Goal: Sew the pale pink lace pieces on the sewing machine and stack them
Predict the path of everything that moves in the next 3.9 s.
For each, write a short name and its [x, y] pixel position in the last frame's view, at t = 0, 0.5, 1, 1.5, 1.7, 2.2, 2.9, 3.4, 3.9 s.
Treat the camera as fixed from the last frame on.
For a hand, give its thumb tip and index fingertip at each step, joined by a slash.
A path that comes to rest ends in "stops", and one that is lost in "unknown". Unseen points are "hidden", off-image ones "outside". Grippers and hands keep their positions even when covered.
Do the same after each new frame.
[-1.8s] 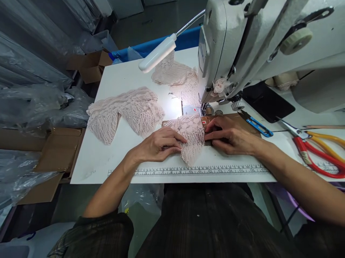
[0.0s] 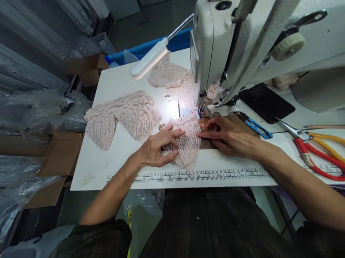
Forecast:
pale pink lace piece: [188, 141] [185, 147] stops
left hand: [179, 150]/[177, 148] [192, 126]/[185, 128] [194, 133]/[188, 115] [195, 134]/[190, 112] [193, 129]/[189, 111] [188, 130]/[190, 111] [191, 125]/[190, 113] [194, 125]/[190, 112] [192, 121]/[190, 111]
right hand: [209, 140]/[196, 139] [205, 132]/[198, 127] [190, 130]/[190, 125] [192, 126]/[191, 126] [193, 127]/[189, 122] [191, 124]/[194, 115] [191, 125]/[195, 115] [191, 125]/[195, 115] [199, 120]/[198, 116]

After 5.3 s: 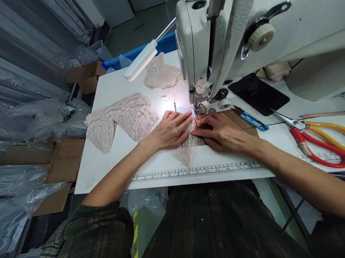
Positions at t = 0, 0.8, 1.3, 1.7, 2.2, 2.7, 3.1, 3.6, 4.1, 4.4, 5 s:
pale pink lace piece: [187, 147] [191, 146] [192, 144] [191, 143] [191, 142] [190, 143] [192, 143] [192, 141] [187, 131] [186, 129] [187, 123]
left hand: [188, 133]/[193, 121] [193, 139]/[193, 120] [192, 135]/[195, 118] [191, 133]/[196, 116] [191, 132]/[196, 115] [191, 133]/[196, 115] [192, 132]/[196, 124] [192, 128]/[195, 119] [188, 107]/[187, 103] [183, 108]/[183, 105] [188, 138]/[184, 143]
right hand: [203, 137]/[192, 136] [206, 134]/[199, 137] [207, 131]/[196, 131] [208, 130]/[196, 130] [207, 131]/[196, 128] [207, 132]/[196, 128] [208, 132]/[196, 128] [205, 127]/[196, 123] [211, 123]/[201, 115] [212, 122]/[202, 117] [204, 155]/[195, 136]

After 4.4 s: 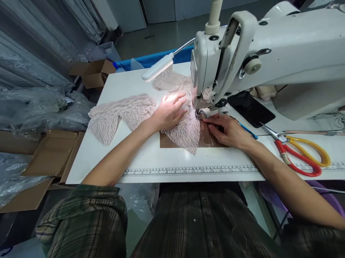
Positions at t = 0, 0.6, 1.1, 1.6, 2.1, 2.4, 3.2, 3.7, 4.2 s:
pale pink lace piece: [185, 131] [188, 125] [186, 125] [189, 126] [188, 122] [188, 123] [188, 123] [185, 120] [183, 118]
left hand: [185, 112]/[186, 110] [188, 139]/[184, 143] [190, 137]/[194, 131] [189, 131]/[195, 124] [186, 139]/[195, 138] [189, 140]/[193, 142] [191, 143]/[194, 143] [191, 143]/[193, 142] [192, 137]/[195, 137]
right hand: [210, 127]/[202, 122] [201, 154]/[194, 138] [199, 140]/[197, 139] [201, 152]/[194, 143] [207, 129]/[198, 127] [207, 130]/[196, 126] [207, 130]/[195, 128] [209, 133]/[196, 132] [205, 131]/[196, 126]

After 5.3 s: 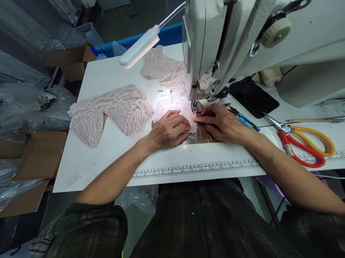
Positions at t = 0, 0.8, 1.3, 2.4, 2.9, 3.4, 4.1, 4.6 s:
left hand: [187, 130]/[189, 132] [191, 134]/[190, 134] [191, 134]/[190, 136] [191, 133]/[192, 130] [190, 129]/[191, 128] [191, 124]/[189, 127] [191, 122]/[192, 123] [190, 125]/[190, 126]
right hand: [206, 125]/[192, 122] [205, 125]/[192, 122] [205, 126]/[192, 124] [203, 125]/[192, 120] [209, 117]/[199, 112] [209, 119]/[201, 116] [208, 115]/[205, 116] [204, 124]/[193, 120]

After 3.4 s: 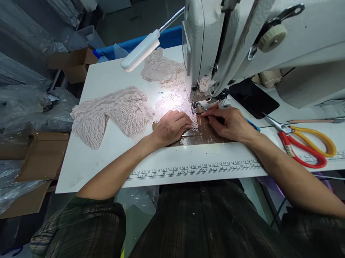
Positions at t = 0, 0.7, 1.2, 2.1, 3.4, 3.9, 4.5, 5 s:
pale pink lace piece: [176, 105] [176, 105] [176, 105] [175, 106] [172, 101] [171, 99] [172, 98] [176, 97]
left hand: [192, 125]/[189, 128] [191, 123]/[192, 124] [191, 126]/[191, 127] [191, 134]/[193, 131] [192, 132]/[193, 120] [192, 131]/[192, 116] [191, 130]/[191, 114] [186, 116]/[183, 96]
right hand: [209, 120]/[201, 117] [208, 116]/[206, 117] [205, 125]/[193, 121] [205, 126]/[192, 125] unknown

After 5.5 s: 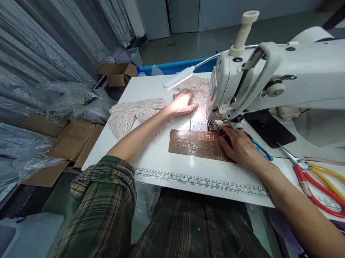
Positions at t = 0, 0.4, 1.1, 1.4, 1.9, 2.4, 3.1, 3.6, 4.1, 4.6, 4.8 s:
pale pink lace piece: [136, 111] [136, 111] [133, 118] [130, 119] [199, 155] [210, 155] [196, 163] [201, 148] [202, 146] [207, 145] [203, 147]
left hand: [197, 104]/[195, 97] [134, 105]/[130, 102] [116, 109]/[118, 111] [122, 111]/[120, 108] [171, 129]/[175, 123] [209, 154]/[219, 143] [184, 155]/[193, 146] [185, 138]/[185, 133] [184, 134]/[182, 131] [197, 167]/[203, 149] [196, 152]/[195, 147]
right hand: [220, 138]/[218, 133] [216, 143]/[213, 136] [167, 126]/[171, 119] [166, 123]/[172, 127] [221, 151]/[218, 154] [225, 146]/[219, 140] [249, 149]/[253, 150] [222, 138]/[227, 135] [222, 133]/[233, 141] [222, 134]/[224, 136] [209, 141]/[213, 139]

